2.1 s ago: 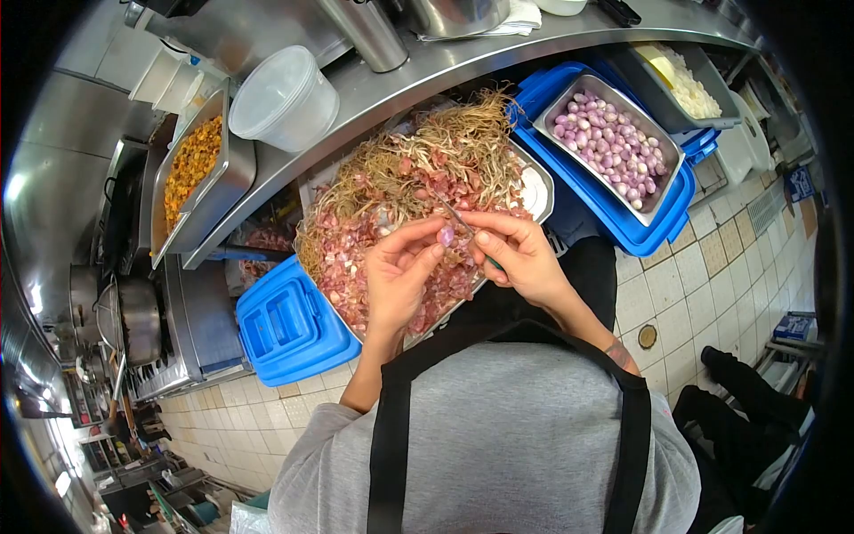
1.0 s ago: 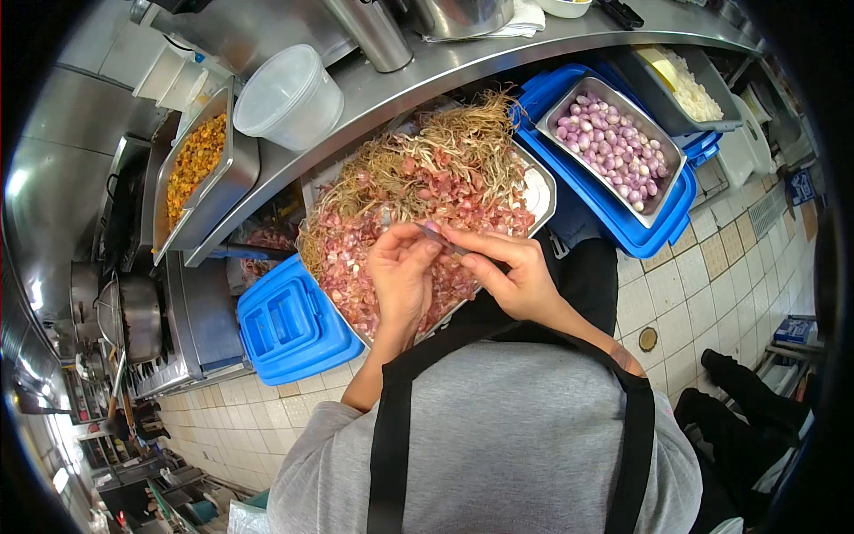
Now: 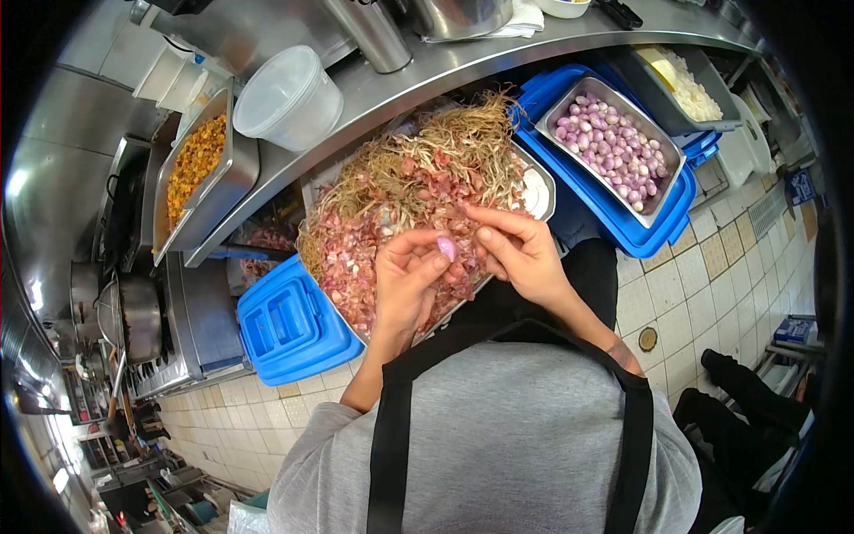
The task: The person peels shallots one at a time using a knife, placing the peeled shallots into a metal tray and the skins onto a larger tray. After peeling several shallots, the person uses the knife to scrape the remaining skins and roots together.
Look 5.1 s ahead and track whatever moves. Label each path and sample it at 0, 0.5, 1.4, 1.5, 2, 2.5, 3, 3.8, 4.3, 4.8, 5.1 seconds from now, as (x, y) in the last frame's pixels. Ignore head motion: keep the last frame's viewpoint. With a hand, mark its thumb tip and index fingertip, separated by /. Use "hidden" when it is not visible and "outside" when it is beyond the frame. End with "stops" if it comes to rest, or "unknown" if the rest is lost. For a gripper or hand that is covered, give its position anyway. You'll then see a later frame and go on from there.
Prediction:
small knife with green handle: (476, 235) (466, 247) (484, 239) (478, 249) (474, 252) (466, 261) (479, 239) (458, 253) (467, 245) (465, 254) (456, 264)
small purple shallot: (446, 248) (423, 235) (440, 247) (443, 246) (449, 248) (439, 241) (440, 236) (432, 239) (436, 235) (433, 239) (432, 250)
left hand: (439, 257)/(439, 231) (425, 246)/(416, 224) (439, 255)/(438, 228) (439, 255)/(438, 228) (446, 258)/(445, 232) (440, 252)/(436, 222) (437, 250)/(434, 214) (432, 246)/(429, 220) (439, 250)/(431, 214) (435, 249)/(430, 217) (433, 264)/(438, 231)
right hand: (483, 235)/(464, 212) (472, 258)/(459, 224) (490, 245)/(473, 217) (480, 262)/(465, 228) (483, 260)/(464, 239) (474, 268)/(456, 236) (485, 251)/(473, 220) (469, 266)/(455, 239) (475, 257)/(456, 233) (475, 264)/(458, 229) (468, 274)/(447, 242)

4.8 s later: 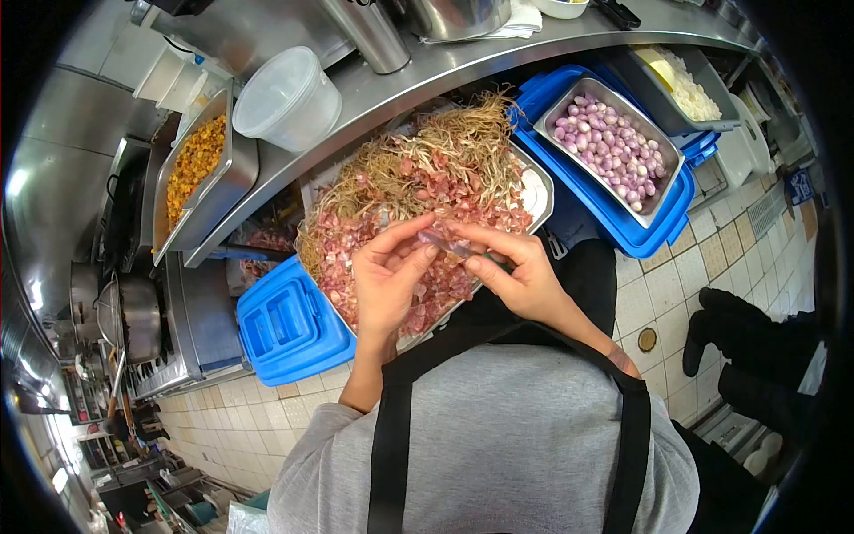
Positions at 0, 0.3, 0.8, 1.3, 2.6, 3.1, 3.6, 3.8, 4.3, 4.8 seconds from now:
small knife with green handle: (463, 252) (454, 263) (467, 249) (449, 264) (470, 237) (463, 256) (509, 231) (501, 235) (494, 247) (507, 225)
small purple shallot: (431, 238) (430, 249) (426, 250) (427, 249) (430, 248) (433, 242) (454, 236) (452, 227) (464, 232) (467, 218)
left hand: (433, 248)/(428, 216) (431, 263)/(436, 230) (433, 259)/(417, 222) (430, 262)/(415, 241) (426, 260)/(421, 234) (425, 252)/(423, 228) (448, 245)/(449, 218) (453, 235)/(446, 210) (463, 243)/(457, 217) (467, 231)/(458, 200)
right hand: (473, 262)/(456, 228) (466, 272)/(445, 241) (477, 254)/(453, 235) (462, 276)/(442, 248) (476, 234)/(457, 215) (469, 268)/(445, 234) (511, 221)/(496, 201) (505, 250)/(487, 221) (505, 261)/(483, 241) (509, 223)/(495, 203)

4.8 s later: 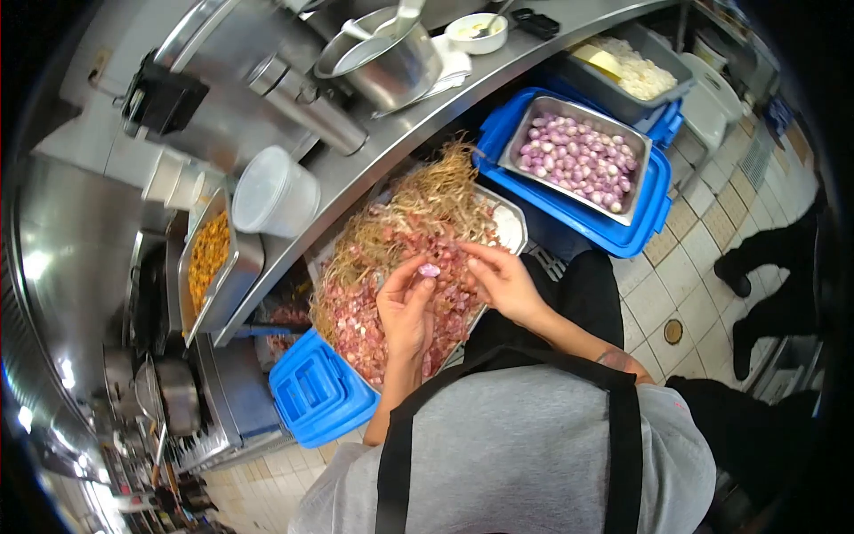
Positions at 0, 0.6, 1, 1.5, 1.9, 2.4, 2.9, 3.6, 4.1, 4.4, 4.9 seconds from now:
small knife with green handle: (471, 266) (482, 267) (471, 273) (474, 268) (462, 281) hidden hidden hidden hidden hidden hidden
left hand: (430, 281)/(419, 256) (501, 196)/(494, 160) (404, 273)/(404, 268) (379, 237)/(380, 225) (367, 274)/(366, 265) (369, 254)/(352, 246) (350, 266)/(344, 261) (356, 280)/(343, 277) (352, 264)/(352, 270) (366, 265)/(351, 262) (354, 265)/(346, 263)
right hand: (472, 265)/(457, 250) (482, 278)/(468, 254) (476, 275)/(462, 256) (477, 275)/(467, 257) (467, 290)/(458, 274) (471, 288)/(459, 271) (468, 291)/(457, 276) (471, 289)/(461, 279) (472, 288)/(461, 275) (469, 295)/(456, 280) (471, 291)/(460, 274)

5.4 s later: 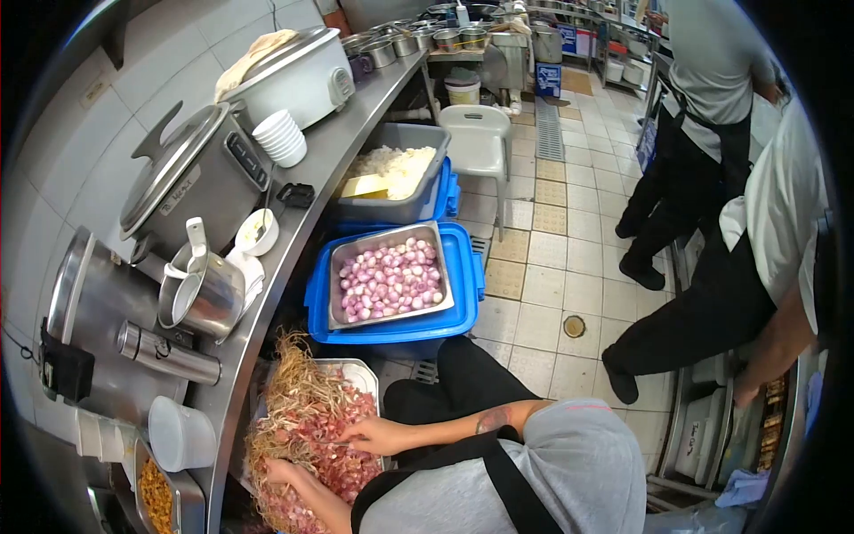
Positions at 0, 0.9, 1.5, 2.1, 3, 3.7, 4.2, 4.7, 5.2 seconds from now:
small knife with green handle: hidden hidden (297, 471) (300, 466) (299, 451) (293, 473) (293, 473) (305, 462) (297, 449)
left hand: (271, 460)/(267, 461) (289, 469)/(286, 468) (288, 473)/(279, 472) (289, 473)/(279, 470) (265, 485)/(255, 474) (294, 478)/(269, 475) (303, 482)/(279, 477) (301, 469)/(275, 452) (293, 475)/(273, 459)
right hand: (356, 445)/(342, 439) (312, 460)/(309, 459) (289, 469)/(287, 469) (285, 462)/(289, 466) (281, 446)/(280, 453) (301, 476)/(279, 461) (298, 472)/(289, 464) (298, 457)/(297, 459) (303, 454)/(286, 439)

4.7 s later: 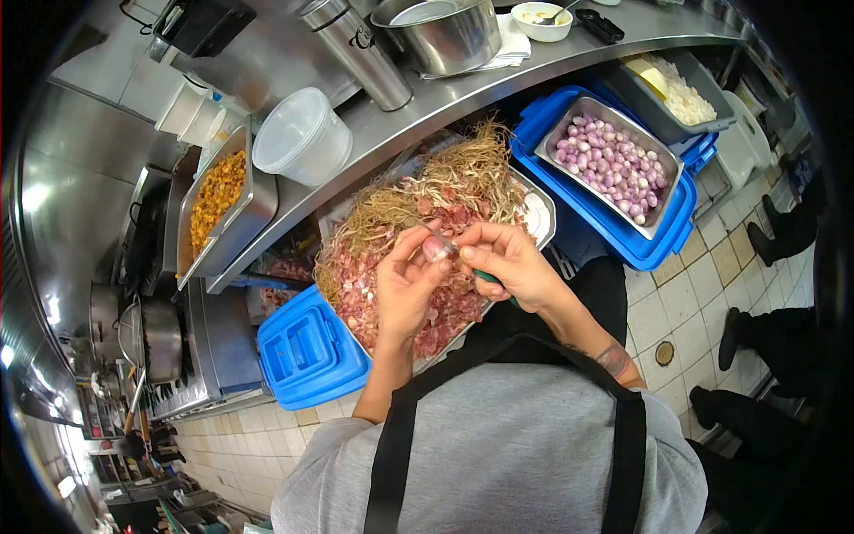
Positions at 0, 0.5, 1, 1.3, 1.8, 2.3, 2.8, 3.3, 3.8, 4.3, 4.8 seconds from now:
small knife with green handle: (466, 260) (461, 238) (464, 258) (471, 240) (469, 259) (453, 271) (471, 267) (469, 245) (453, 265) (481, 229) (452, 268)
left hand: (448, 263)/(431, 223) (435, 263)/(422, 229) (435, 270)/(422, 236) (423, 265)/(414, 226) (439, 276)/(430, 234) (436, 271)/(421, 232) (445, 280)/(431, 241) (428, 263)/(414, 228) (434, 270)/(418, 237) (428, 266)/(416, 229) (435, 268)/(423, 240)
right hand: (466, 250)/(456, 250) (464, 249)/(458, 219) (464, 261)/(448, 244) (472, 251)/(459, 225) (474, 254)/(450, 239) (462, 285)/(445, 247) (474, 262)/(451, 247) (469, 254)/(457, 227) (463, 279)/(445, 250) (481, 240)/(468, 215) (462, 277)/(446, 249)

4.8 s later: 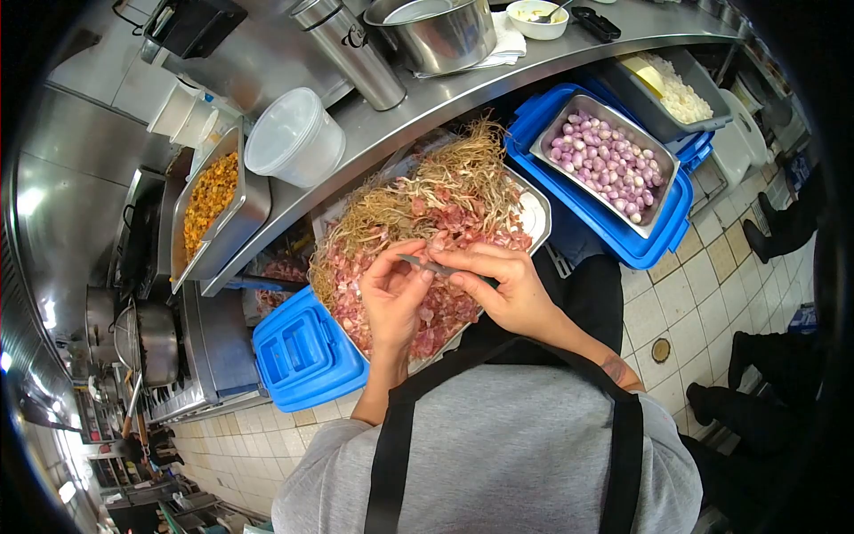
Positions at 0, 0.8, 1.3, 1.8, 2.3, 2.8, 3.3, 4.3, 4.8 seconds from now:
small knife with green handle: (447, 271) (446, 269) (486, 227) (445, 264) (448, 267) (469, 241) (448, 268) (453, 274) (443, 272)
right hand: (458, 281)/(441, 252) (458, 283)/(440, 249) (483, 231)/(470, 212) (453, 278)/(437, 244) (457, 275)/(439, 246) (472, 253)/(459, 227) (460, 278)/(442, 254) stops

